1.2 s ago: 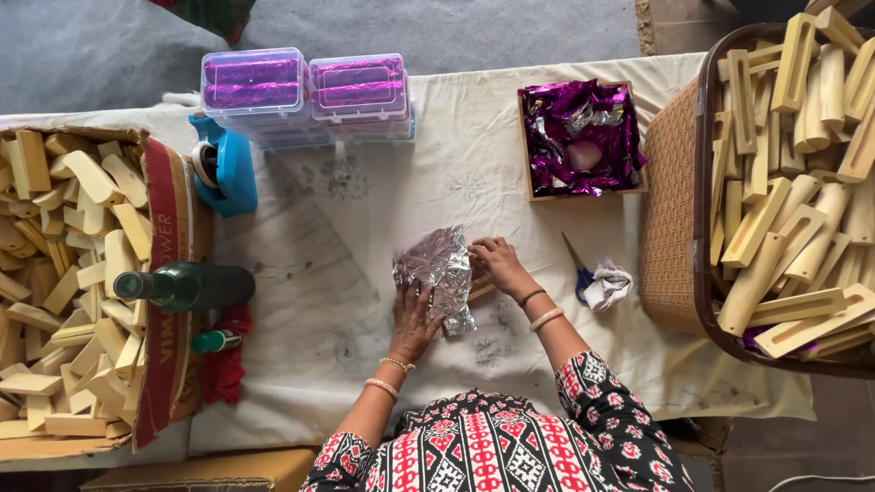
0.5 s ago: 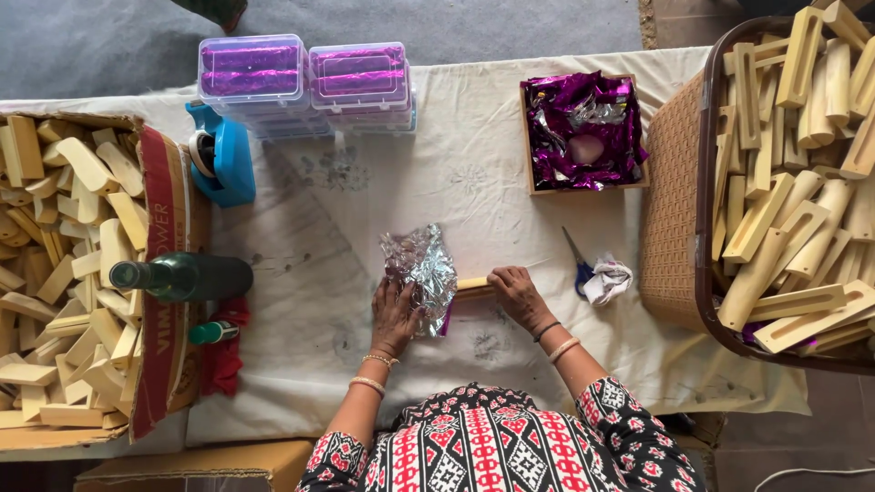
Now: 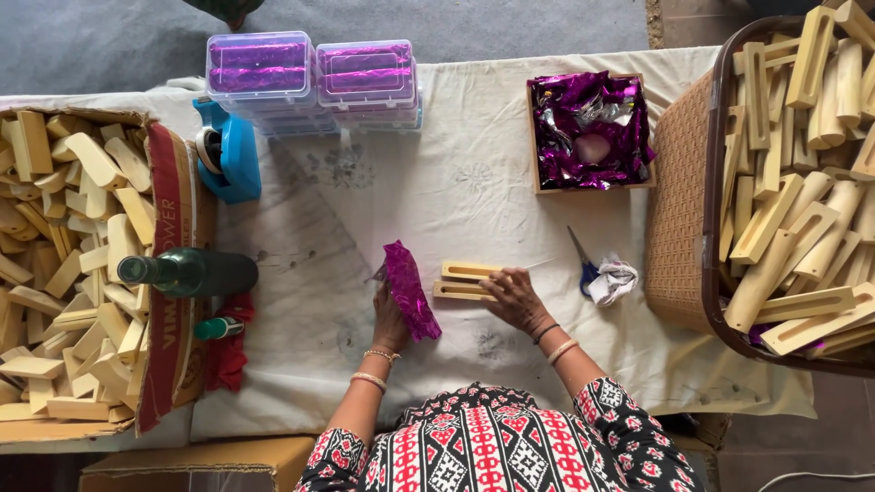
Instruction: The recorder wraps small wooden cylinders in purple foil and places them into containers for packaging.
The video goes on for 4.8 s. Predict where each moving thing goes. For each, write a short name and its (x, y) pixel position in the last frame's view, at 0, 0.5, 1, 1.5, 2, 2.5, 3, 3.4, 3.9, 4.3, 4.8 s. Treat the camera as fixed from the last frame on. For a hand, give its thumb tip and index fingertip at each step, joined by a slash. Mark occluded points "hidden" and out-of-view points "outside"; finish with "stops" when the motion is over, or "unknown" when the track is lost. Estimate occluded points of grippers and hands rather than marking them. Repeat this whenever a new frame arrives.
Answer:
purple and silver foil sheet: (409, 290) (413, 293) (411, 291) (413, 289) (444, 274) (446, 289) stops
two-piece slotted wooden cylinder: (470, 282) (477, 265) (470, 258) (462, 278) (478, 262) (441, 263) (453, 265) stops
left hand: (419, 308)/(411, 279) (420, 309)/(413, 281) (421, 310)/(414, 282) (422, 309)/(413, 278) (452, 305)/(466, 283) (424, 283)/(417, 264) (426, 272)/(420, 257) (422, 268)/(420, 255) (420, 265)/(418, 254) (419, 265)/(419, 250) (419, 267)/(428, 254)
right hand: (486, 295)/(481, 281) (492, 275)/(483, 267) (478, 268)/(479, 247) (466, 288)/(467, 265) (477, 270)/(474, 254) (458, 273)/(447, 251) (475, 279)/(476, 252) (478, 267)/(483, 247) stops

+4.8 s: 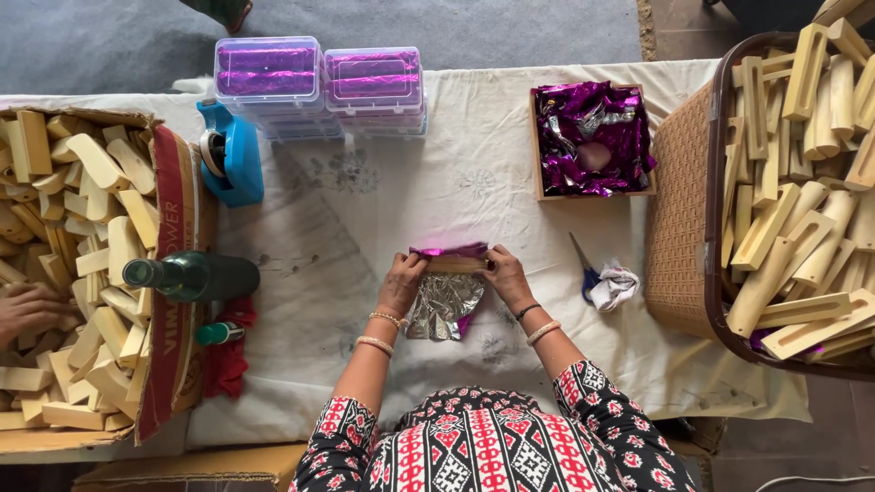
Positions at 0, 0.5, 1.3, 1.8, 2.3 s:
left hand: (418, 272)/(428, 258) (420, 272)/(428, 259) (420, 271)/(421, 243) (414, 276)/(417, 274) (419, 283)/(415, 277)
right hand: (474, 271)/(480, 258) (459, 254)/(465, 234) (465, 281)/(461, 274) stops

